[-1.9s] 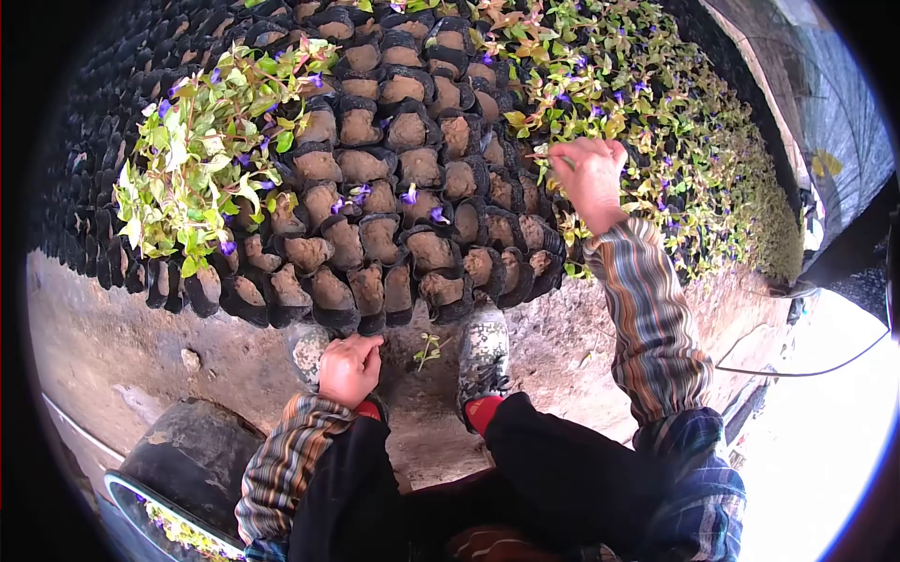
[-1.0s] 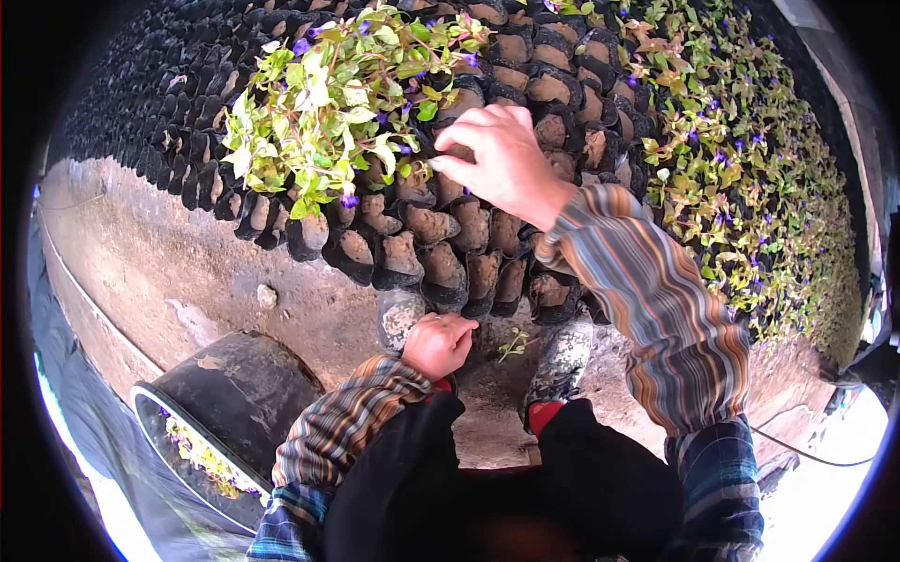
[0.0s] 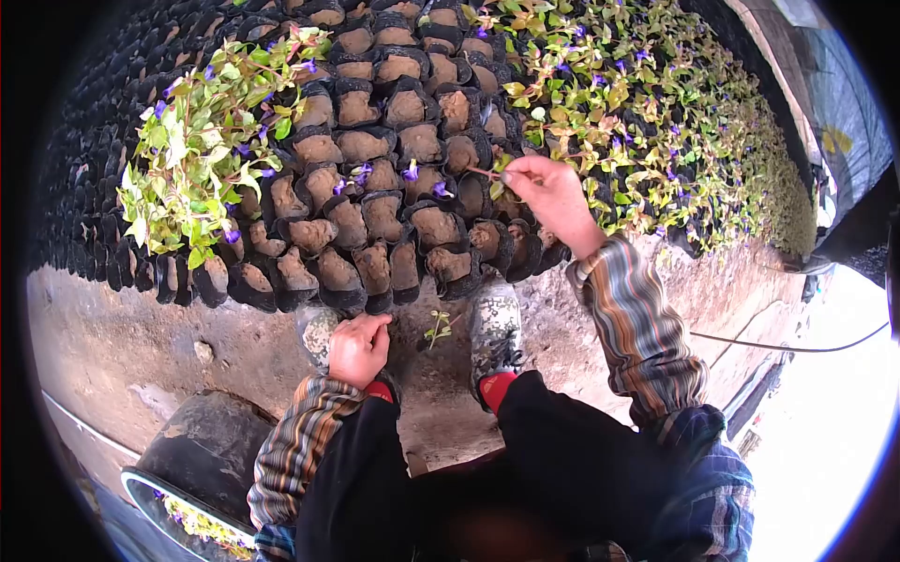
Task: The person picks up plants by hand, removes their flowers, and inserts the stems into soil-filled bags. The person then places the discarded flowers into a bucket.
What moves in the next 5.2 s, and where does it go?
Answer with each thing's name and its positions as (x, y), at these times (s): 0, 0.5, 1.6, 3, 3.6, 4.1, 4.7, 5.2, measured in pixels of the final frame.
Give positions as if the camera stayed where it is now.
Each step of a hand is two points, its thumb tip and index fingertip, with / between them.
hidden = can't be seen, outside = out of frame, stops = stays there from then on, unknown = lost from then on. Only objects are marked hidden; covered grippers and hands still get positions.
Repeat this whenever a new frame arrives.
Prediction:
red-stemmed plant cutting: (495, 176) (553, 161) (543, 148) hidden hidden hidden hidden hidden
broad-leaved plant cutting: hidden hidden hidden (356, 151) (491, 204) (548, 200) hidden hidden
yellow-green plant cutting: hidden hidden hidden hidden hidden hidden (299, 46) (282, 65)
left hand: (383, 328)/(387, 322) (384, 327)/(387, 321) (382, 328)/(385, 321) (380, 330)/(384, 322) (384, 326)/(388, 320) (384, 324)/(387, 319) (369, 336)/(369, 328) (359, 337)/(359, 327)
right hand: (505, 176)/(503, 175) (561, 169)/(562, 167) (547, 170)/(548, 169) (418, 155)/(405, 144) (505, 230)/(508, 225) (559, 214)/(564, 219) (466, 157)/(462, 139) (308, 79)/(318, 48)

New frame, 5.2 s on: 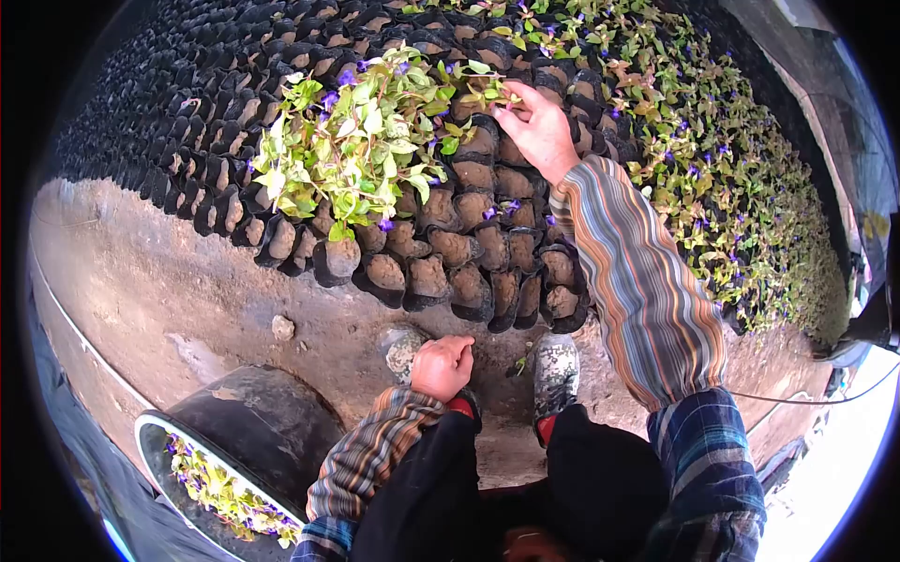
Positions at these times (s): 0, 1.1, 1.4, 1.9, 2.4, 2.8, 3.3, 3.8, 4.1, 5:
yellow-green plant cutting: (487, 93) (668, 309) (663, 311) (651, 312) (644, 295) hidden hidden hidden hidden hidden
pale-leaved plant cutting: hidden hidden hidden hidden hidden hidden (416, 191) (623, 296) (631, 310) (627, 309)
purple-flowered plant cutting: hidden hidden hidden hidden hidden hidden hidden (588, 305) (586, 312) (574, 318)
right hand: (495, 113)/(503, 89) (667, 309)/(670, 302) (659, 315)/(667, 300) (645, 317)/(650, 309) (637, 305)/(642, 300) (633, 276)/(646, 255) (441, 207)/(448, 193) (626, 298)/(621, 288) (638, 309)/(640, 308) (589, 331)/(586, 323)

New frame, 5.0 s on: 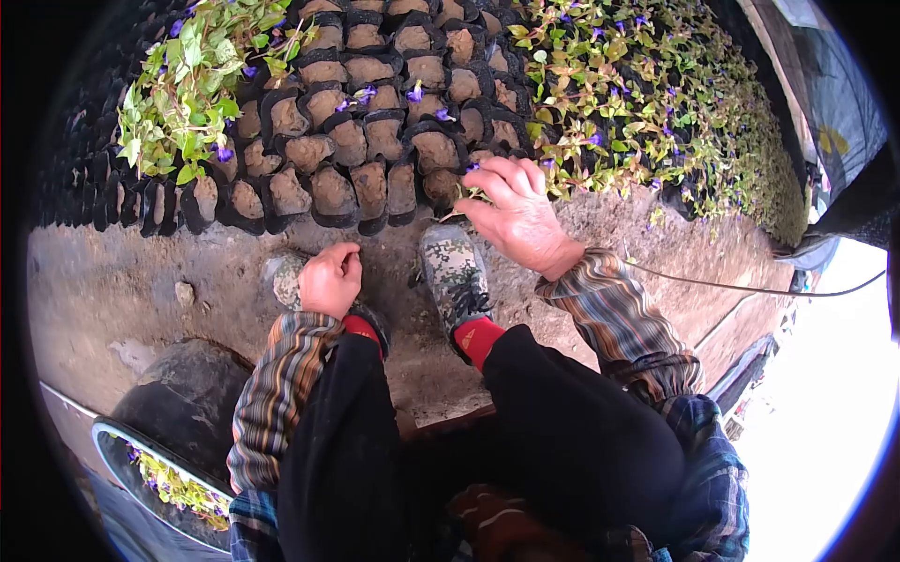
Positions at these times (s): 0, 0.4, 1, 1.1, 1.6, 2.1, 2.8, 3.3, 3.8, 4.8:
purple-flowered plant cutting: (458, 201) (528, 135) hidden hidden hidden (519, 128) stops
green leafy plant cutting: hidden hidden hidden (299, 43) (285, 65) (539, 74) (524, 85) (522, 90) hidden hidden
pale-leaved flowering cutting: hidden hidden hidden outside outside outside outside outside outside (527, 56)
right hand: (480, 214)/(472, 203) (535, 139)/(535, 136) (517, 136)/(515, 135) (496, 124)/(496, 118) (301, 59)/(300, 56) (527, 78)/(531, 71) (515, 92)/(524, 83) (513, 100)/(516, 87) outside (511, 61)/(533, 62)

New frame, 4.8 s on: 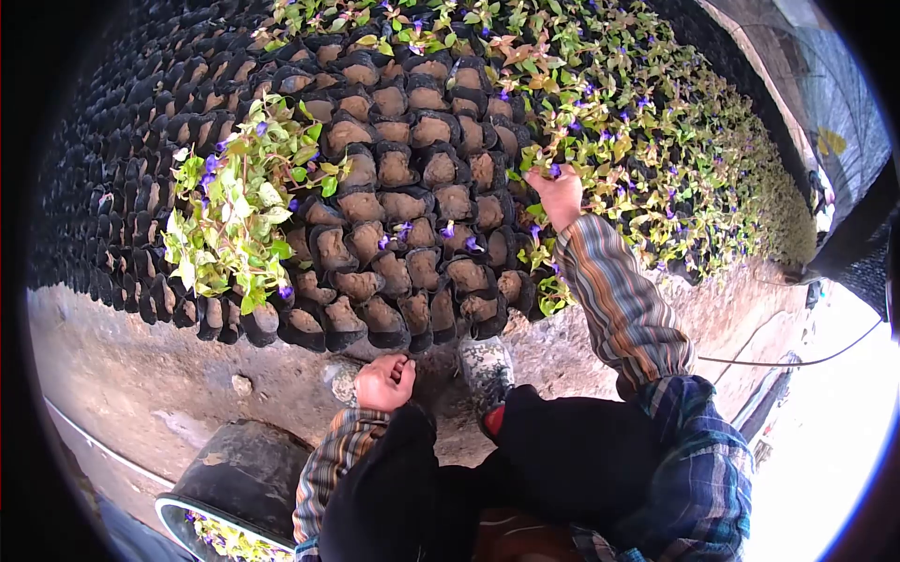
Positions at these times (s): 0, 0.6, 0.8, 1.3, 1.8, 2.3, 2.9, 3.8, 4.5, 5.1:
green leafy plant cutting: (330, 177) (330, 177) (303, 169) (524, 122) hidden hidden hidden hidden hidden hidden
purple-flowered plant cutting: hidden hidden hidden hidden hidden hidden (510, 90) (492, 99) stops
yellowish plant cutting: hidden hidden hidden hidden hidden hidden hidden hidden (289, 159) (415, 206)
right hand: (527, 175)/(546, 171) (358, 171)/(358, 163) (315, 185)/(315, 181) (526, 131)/(527, 129) (518, 130)/(524, 133) (357, 119)/(356, 116) (507, 87)/(508, 89) (488, 103)/(496, 80) (297, 172)/(306, 183) (446, 218)/(454, 206)

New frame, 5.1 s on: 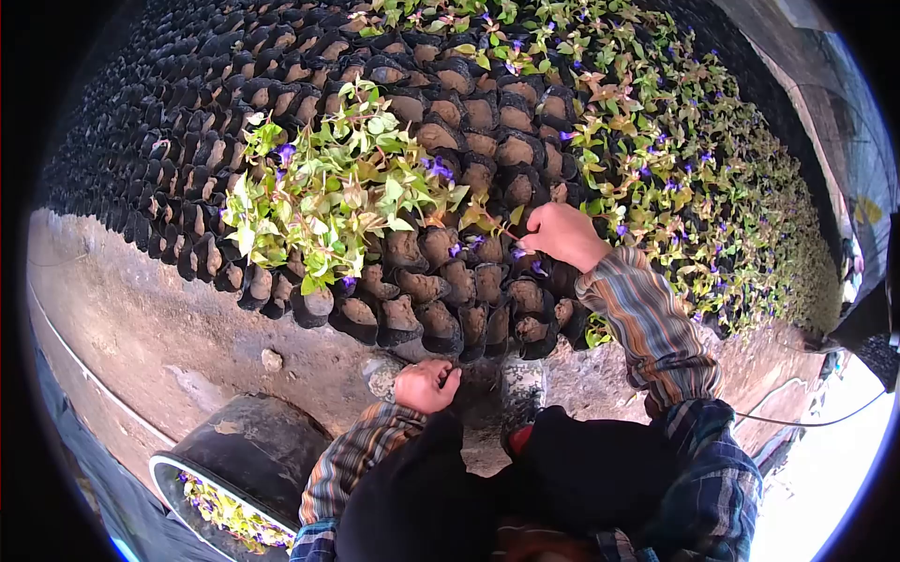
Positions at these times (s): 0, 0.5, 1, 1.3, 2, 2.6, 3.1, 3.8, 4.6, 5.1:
yellowish plant cutting: (492, 221) (565, 112) (571, 90) (565, 105) hidden hidden hidden hidden hidden hidden
pale-leaved plant cutting: hidden hidden hidden (364, 97) (366, 102) (541, 79) (521, 69) hidden hidden hidden
green leafy plant cutting: hidden hidden hidden hidden hidden (360, 97) (360, 97) (411, 85) (492, 62) (484, 60)
right hand: (521, 239)/(529, 228) (563, 124)/(566, 123) (558, 109)/(569, 108) (561, 120)/(580, 103) (371, 120)/(373, 113) (543, 79)/(542, 82) (531, 76)/(528, 80) (400, 90)/(404, 87) (490, 69)/(500, 64) (474, 84)/(491, 63)

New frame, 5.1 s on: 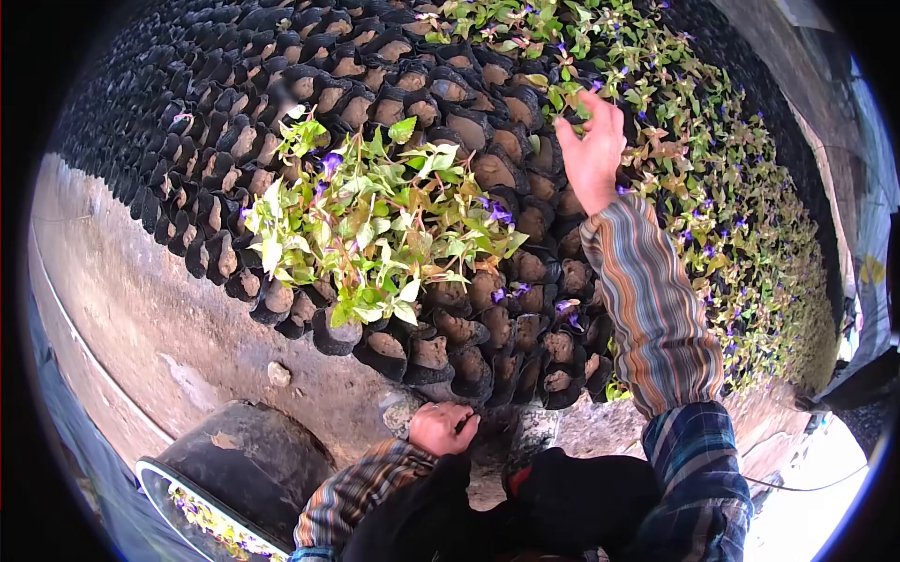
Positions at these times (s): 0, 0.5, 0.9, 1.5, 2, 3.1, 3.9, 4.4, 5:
thin-stemmed plant cutting: hidden (512, 135) (625, 163) (583, 140) hidden hidden hidden hidden hidden
long-stemmed plant cutting: hidden (459, 130) (491, 112) (491, 112) (482, 102) (611, 166) hidden hidden hidden
bronze-leaved plant cutting: hidden hidden hidden hidden hidden hidden (505, 142) (632, 209) (615, 187)
right hand: (548, 123)/(568, 103) (536, 133)/(534, 131) (627, 172)/(622, 167) (583, 164)/(581, 165) (485, 117)/(501, 123) (615, 188)/(616, 181) (533, 129)/(520, 118) (634, 228)/(628, 221) (617, 218)/(611, 199)

